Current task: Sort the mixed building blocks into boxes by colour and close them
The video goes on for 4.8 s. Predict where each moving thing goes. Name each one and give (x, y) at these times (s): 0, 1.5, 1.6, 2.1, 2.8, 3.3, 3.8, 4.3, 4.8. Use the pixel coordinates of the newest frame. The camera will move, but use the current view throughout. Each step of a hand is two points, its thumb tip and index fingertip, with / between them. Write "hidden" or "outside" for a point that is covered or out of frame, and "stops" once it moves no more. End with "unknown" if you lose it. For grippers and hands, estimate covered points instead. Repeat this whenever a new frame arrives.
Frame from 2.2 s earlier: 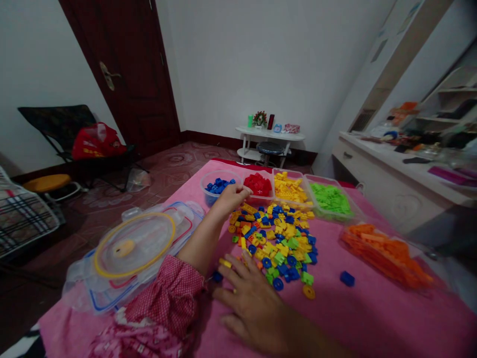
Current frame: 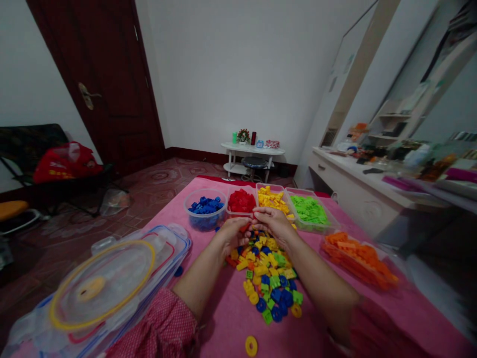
left hand: (250, 219)/(253, 220) (255, 246)/(260, 238) (247, 246)/(250, 239) (252, 245)/(246, 249) (248, 218)/(243, 231) (243, 232)/(249, 226) (250, 241)/(258, 234) (248, 230)/(250, 227) (234, 237)/(239, 235)
right hand: (254, 213)/(255, 211) (272, 246)/(268, 233) (271, 245)/(269, 235) (266, 241)/(260, 230) (274, 222)/(273, 219) (271, 232)/(263, 224) (272, 242)/(260, 240) (254, 260)/(246, 255) (254, 261)/(238, 255)

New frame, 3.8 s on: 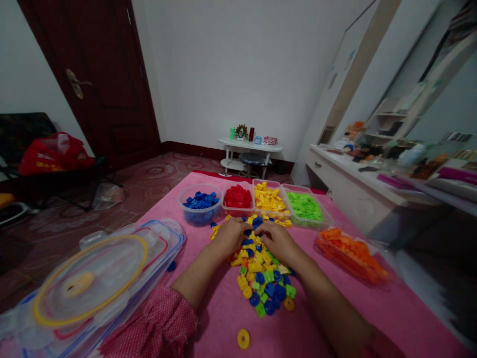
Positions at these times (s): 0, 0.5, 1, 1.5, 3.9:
left hand: (245, 236)/(253, 230) (243, 225)/(246, 222) (229, 232)/(234, 230) (242, 252)/(244, 245) (217, 245)/(217, 242)
right hand: (267, 237)/(255, 235) (249, 254)/(241, 250) (249, 256)/(232, 250) (295, 263)/(295, 260) unknown

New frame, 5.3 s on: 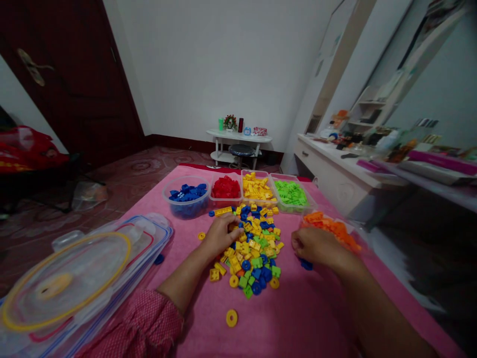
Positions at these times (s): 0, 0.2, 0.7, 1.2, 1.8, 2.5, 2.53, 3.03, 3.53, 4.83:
blue square block: (306, 265) (303, 262) (256, 217) (205, 183) hidden hidden hidden hidden hidden hidden
left hand: (242, 229)/(242, 226) (243, 229)/(242, 226) (237, 208)/(242, 210) (209, 176)/(212, 178) (172, 254)/(175, 252) (201, 231)/(211, 221) (202, 231)/(213, 219) (200, 236)/(197, 238) (187, 260)/(195, 250) (244, 210)/(246, 218)
right hand: (302, 246)/(301, 249) (304, 267)/(304, 263) (256, 222)/(251, 215) (247, 216)/(244, 207) (247, 218)/(241, 217) (245, 222)/(237, 224) (244, 222)/(237, 224) (238, 228)/(231, 231) (238, 230)/(231, 233) (258, 230)/(257, 231)

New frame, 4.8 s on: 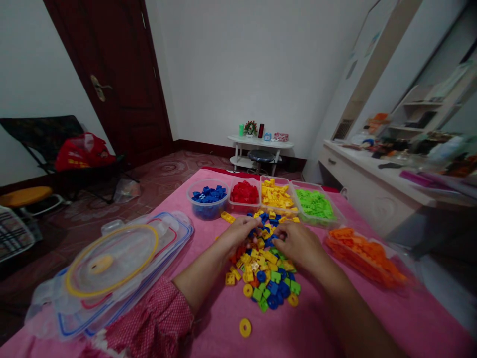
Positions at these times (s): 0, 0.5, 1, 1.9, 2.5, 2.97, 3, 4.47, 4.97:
left hand: (263, 217)/(264, 226) (242, 190)/(246, 191) (249, 220)/(253, 216) (270, 255)/(282, 255) (271, 257)/(281, 255) (269, 255)/(272, 255) (268, 254)/(272, 254) (246, 219)/(251, 219) (254, 233)/(259, 226)
right hand: (277, 240)/(275, 240) (280, 216)/(275, 212) (287, 229)/(282, 230) (292, 240)/(290, 236) (287, 242)/(285, 238) (281, 242)/(281, 235) (282, 242)/(281, 235) unknown

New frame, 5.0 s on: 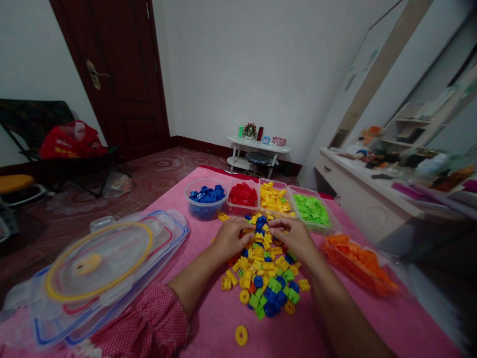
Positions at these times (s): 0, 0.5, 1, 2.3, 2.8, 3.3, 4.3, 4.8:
left hand: (253, 236)/(257, 230) (250, 234)/(254, 232) (234, 248)/(240, 245) unknown
right hand: (270, 230)/(268, 226) (266, 241)/(259, 240) (254, 271)/(252, 250) (246, 260)/(242, 246) (249, 257)/(240, 250) (255, 237)/(254, 227) (286, 226)/(281, 220) (287, 233)/(284, 231)

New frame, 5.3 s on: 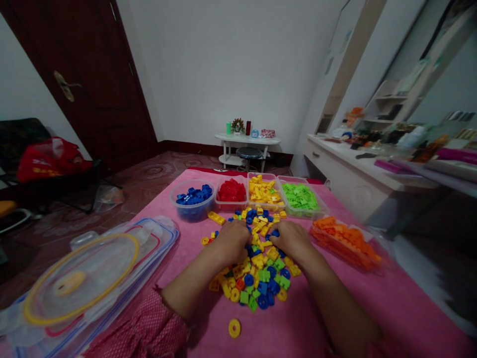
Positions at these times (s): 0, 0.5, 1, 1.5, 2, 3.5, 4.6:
left hand: (245, 251)/(250, 254) (250, 253)/(248, 250) (253, 217)/(261, 227) (220, 185)/(224, 183) (243, 220)/(248, 218) (234, 221)/(243, 215) (235, 234)/(243, 233)
right hand: (274, 237)/(272, 233) (273, 238)/(269, 233) (256, 223)/(253, 219) (260, 217)/(256, 213) (255, 236)/(245, 218) (270, 222)/(265, 226) (248, 233)/(245, 232)

